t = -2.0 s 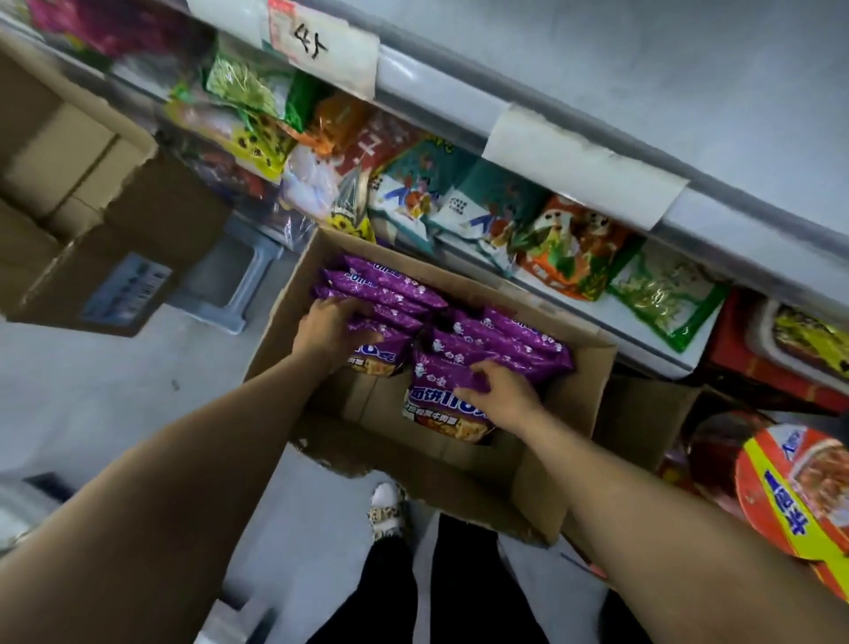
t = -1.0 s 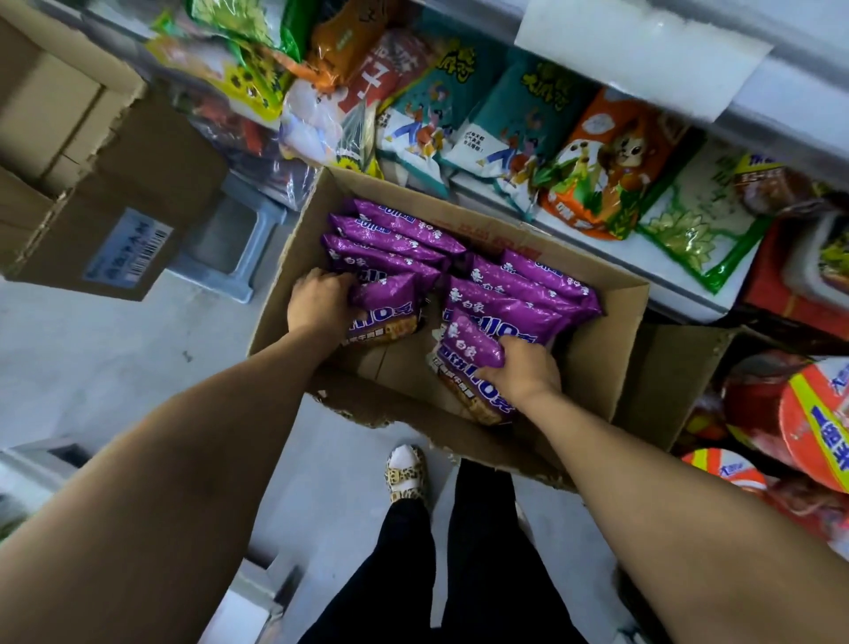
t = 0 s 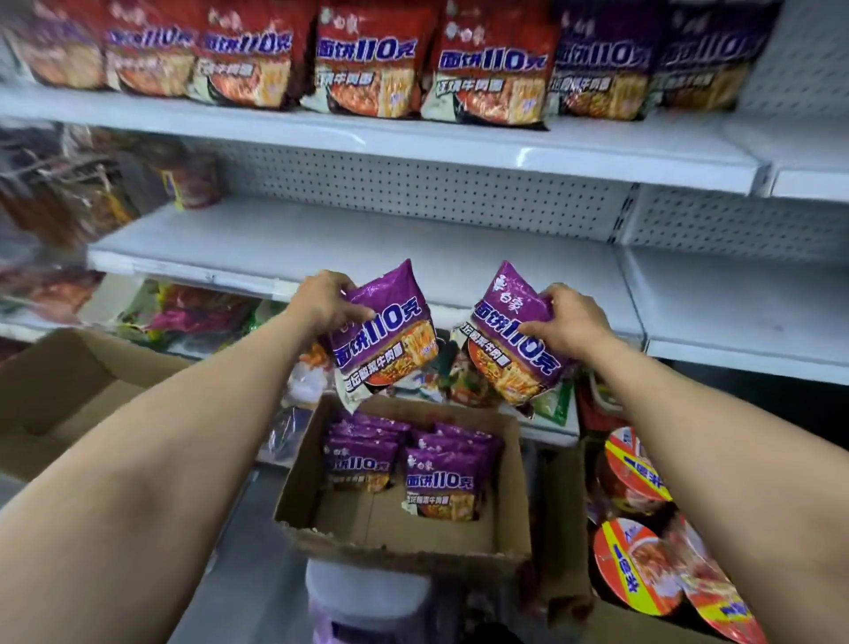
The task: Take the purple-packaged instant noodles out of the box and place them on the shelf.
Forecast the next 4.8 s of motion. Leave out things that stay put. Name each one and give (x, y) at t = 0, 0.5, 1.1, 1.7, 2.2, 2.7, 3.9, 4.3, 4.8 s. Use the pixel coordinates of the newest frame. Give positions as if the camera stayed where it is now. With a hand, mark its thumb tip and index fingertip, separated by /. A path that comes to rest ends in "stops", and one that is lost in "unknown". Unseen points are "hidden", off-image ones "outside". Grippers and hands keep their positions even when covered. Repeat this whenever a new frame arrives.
purple noodle packet: (382, 336) (453, 203) (534, 119) (555, 104) (604, 89) (606, 77) stops
purple noodle packet: (511, 337) (641, 200) (685, 86) (607, 71) (629, 29) hidden hidden hidden hidden
left hand: (376, 319)/(358, 304) (453, 172)/(433, 160) (533, 74)/(516, 75) (556, 59)/(547, 64) (620, 42)/(602, 38) (616, 46)/(607, 20) (418, 126)/(384, 87) (377, 262)/(347, 239) (368, 385)/(350, 375)
right hand: (515, 328)/(534, 306) (653, 178)/(674, 148) (692, 54)/(695, 32) (604, 39)/(599, 10) (637, 11)/outside outside (504, 157)/(516, 106) (456, 282)/(463, 243) (441, 394)/(447, 375)

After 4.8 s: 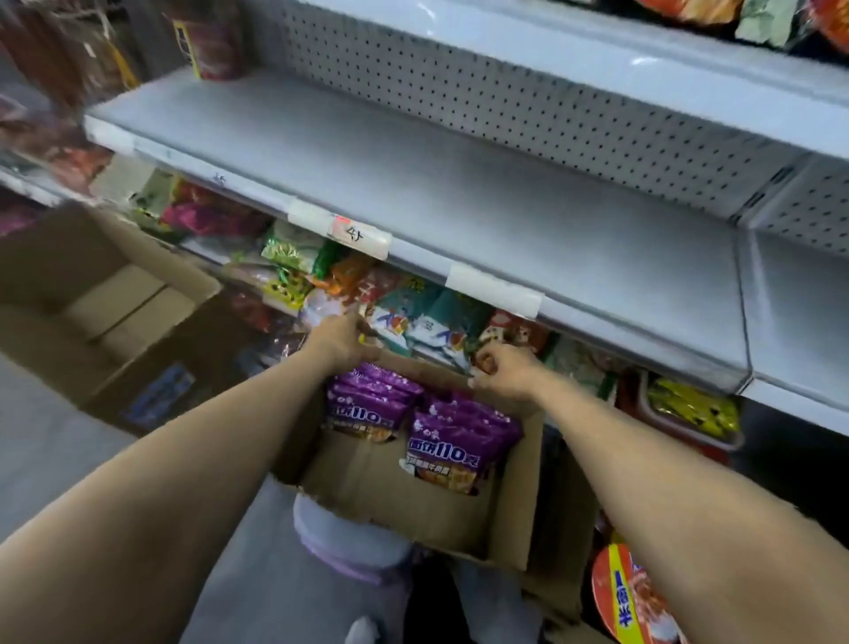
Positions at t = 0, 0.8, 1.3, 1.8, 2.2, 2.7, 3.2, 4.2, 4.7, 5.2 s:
purple noodle packet: (365, 412) (377, 406) (371, 416) (380, 416) (389, 398) (421, 335) (523, 207) outside outside outside
purple noodle packet: (446, 454) (442, 449) (431, 452) (454, 452) (482, 433) (568, 409) outside outside outside outside
left hand: (382, 355)/(364, 335) (371, 413)/(365, 386) (363, 417)/(357, 395) (374, 406)/(368, 393) (386, 383)/(377, 363) (427, 309)/(410, 290) (548, 143)/(524, 128) outside outside outside
right hand: (466, 384)/(477, 358) (441, 444)/(455, 428) (440, 456)/(444, 442) (458, 447)/(470, 431) (489, 423)/(512, 406) (572, 372)/(599, 351) outside outside outside outside

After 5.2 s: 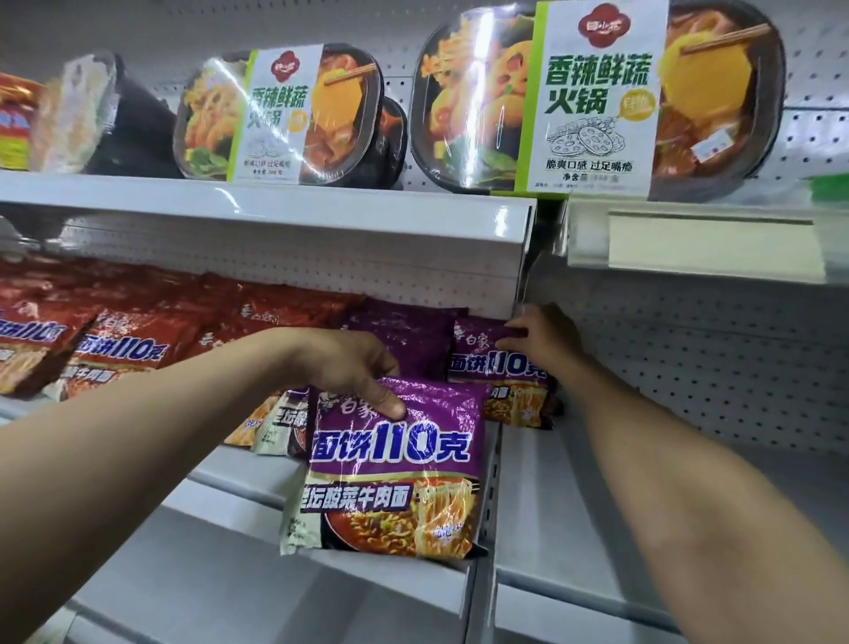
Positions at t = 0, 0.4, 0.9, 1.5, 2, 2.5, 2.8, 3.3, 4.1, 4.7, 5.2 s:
purple noodle packet: (391, 469) (453, 455) (502, 401) (492, 380) stops
purple noodle packet: (501, 372) (502, 355) (548, 338) hidden hidden hidden hidden hidden hidden hidden hidden
left hand: (409, 413)/(401, 408) (467, 404)/(459, 394) (516, 369)/(508, 355) (470, 342)/(454, 299) (189, 396)/(186, 334) outside outside outside outside outside outside
right hand: (492, 348)/(504, 336) (508, 342)/(518, 324) (589, 356)/(597, 328) (558, 371)/(577, 331) (312, 400)/(361, 349) (64, 558)/(149, 489) outside/(110, 589) outside outside outside outside

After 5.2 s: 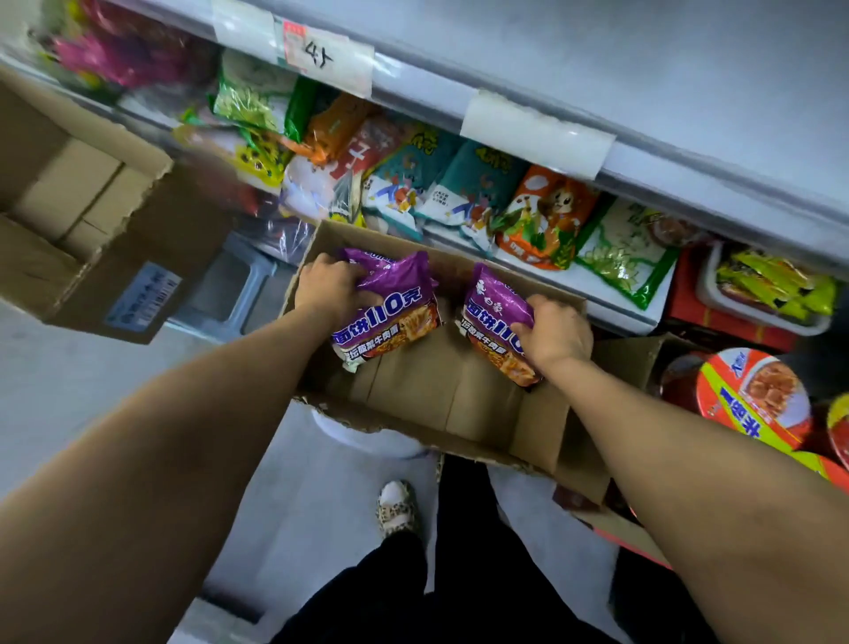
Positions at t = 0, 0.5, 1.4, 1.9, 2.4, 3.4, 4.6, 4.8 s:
purple noodle packet: (387, 315) (395, 267) hidden hidden hidden hidden hidden hidden
purple noodle packet: (500, 329) (597, 289) hidden hidden hidden hidden hidden hidden
left hand: (383, 294)/(368, 275) (400, 231)/(356, 189) unknown
right hand: (514, 323)/(525, 310) (620, 271)/(651, 230) unknown

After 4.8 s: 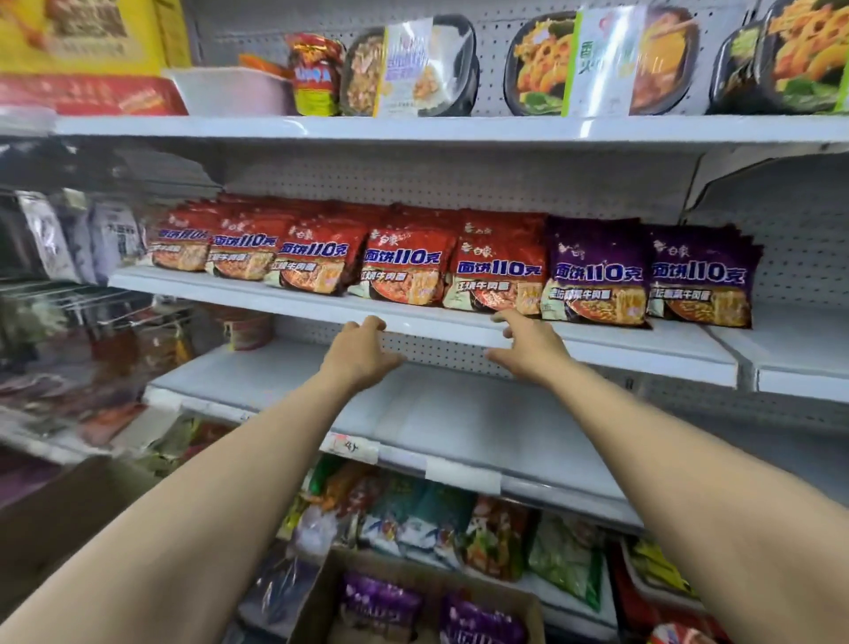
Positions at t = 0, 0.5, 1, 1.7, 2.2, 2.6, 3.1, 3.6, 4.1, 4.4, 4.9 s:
purple noodle packet: (379, 607) (379, 607) (379, 607) (388, 595) (394, 605) outside outside (387, 598) (440, 496) (493, 433) (587, 367)
purple noodle packet: (482, 625) (482, 625) (454, 603) (464, 630) (467, 634) (464, 641) (468, 639) (478, 578) (566, 459) (634, 401) (744, 309)
left hand: (404, 358)/(380, 328) (359, 483)/(335, 458) (378, 584)/(362, 569) (386, 602)/(368, 574) (391, 593)/(381, 587) (389, 615)/(369, 624) outside/(365, 633) (390, 601)/(371, 573) (433, 487)/(427, 472) (491, 426)/(482, 411) (589, 347)/(574, 319)
right hand: (483, 354)/(494, 317) (428, 482)/(438, 458) (447, 609)/(459, 607) outside/(479, 627) outside/(486, 632) outside/(484, 643) (474, 642)/(490, 631) (486, 573)/(504, 560) (575, 450)/(595, 444) (653, 386)/(674, 369) (760, 289)/(771, 268)

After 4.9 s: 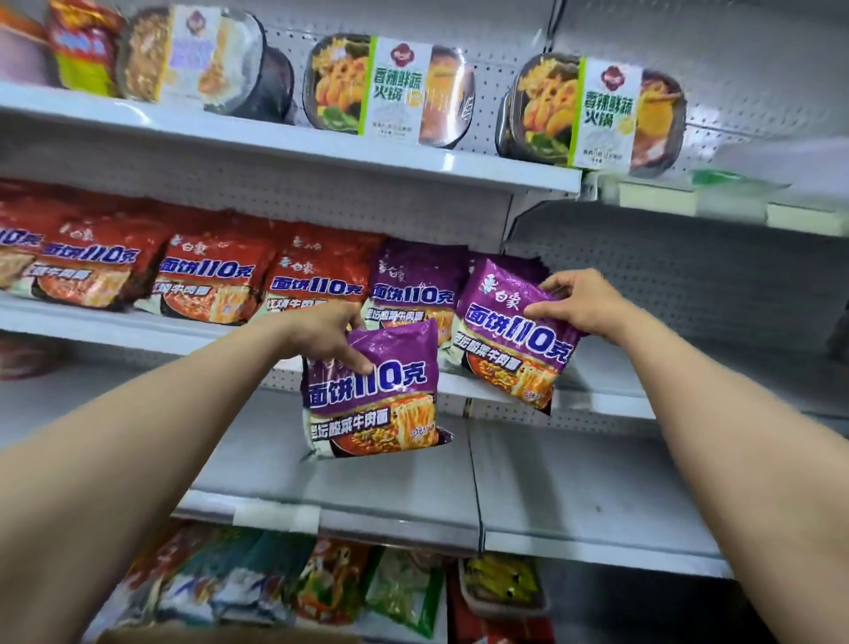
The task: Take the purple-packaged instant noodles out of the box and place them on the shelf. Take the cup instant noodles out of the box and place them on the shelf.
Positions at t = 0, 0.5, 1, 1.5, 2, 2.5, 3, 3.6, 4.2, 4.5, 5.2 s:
purple noodle packet: (373, 392) (425, 374) (463, 358) (510, 322) (514, 325) (519, 320) (519, 320) (519, 320) hidden hidden hidden
purple noodle packet: (513, 333) (516, 313) (515, 309) (543, 270) hidden hidden hidden hidden hidden hidden hidden
left hand: (371, 372)/(365, 342) (425, 352)/(416, 325) (468, 339)/(456, 314) (523, 305)/(516, 285) (520, 305)/(513, 269) (530, 352)/(508, 301) (518, 524)/(493, 449) outside/(534, 616) outside outside outside
right hand: (524, 315)/(537, 297) (517, 295)/(518, 278) (515, 288)/(517, 275) (575, 280)/(575, 262) (599, 306)/(599, 283) (611, 375)/(624, 332) (633, 566)/(646, 500) outside outside outside outside

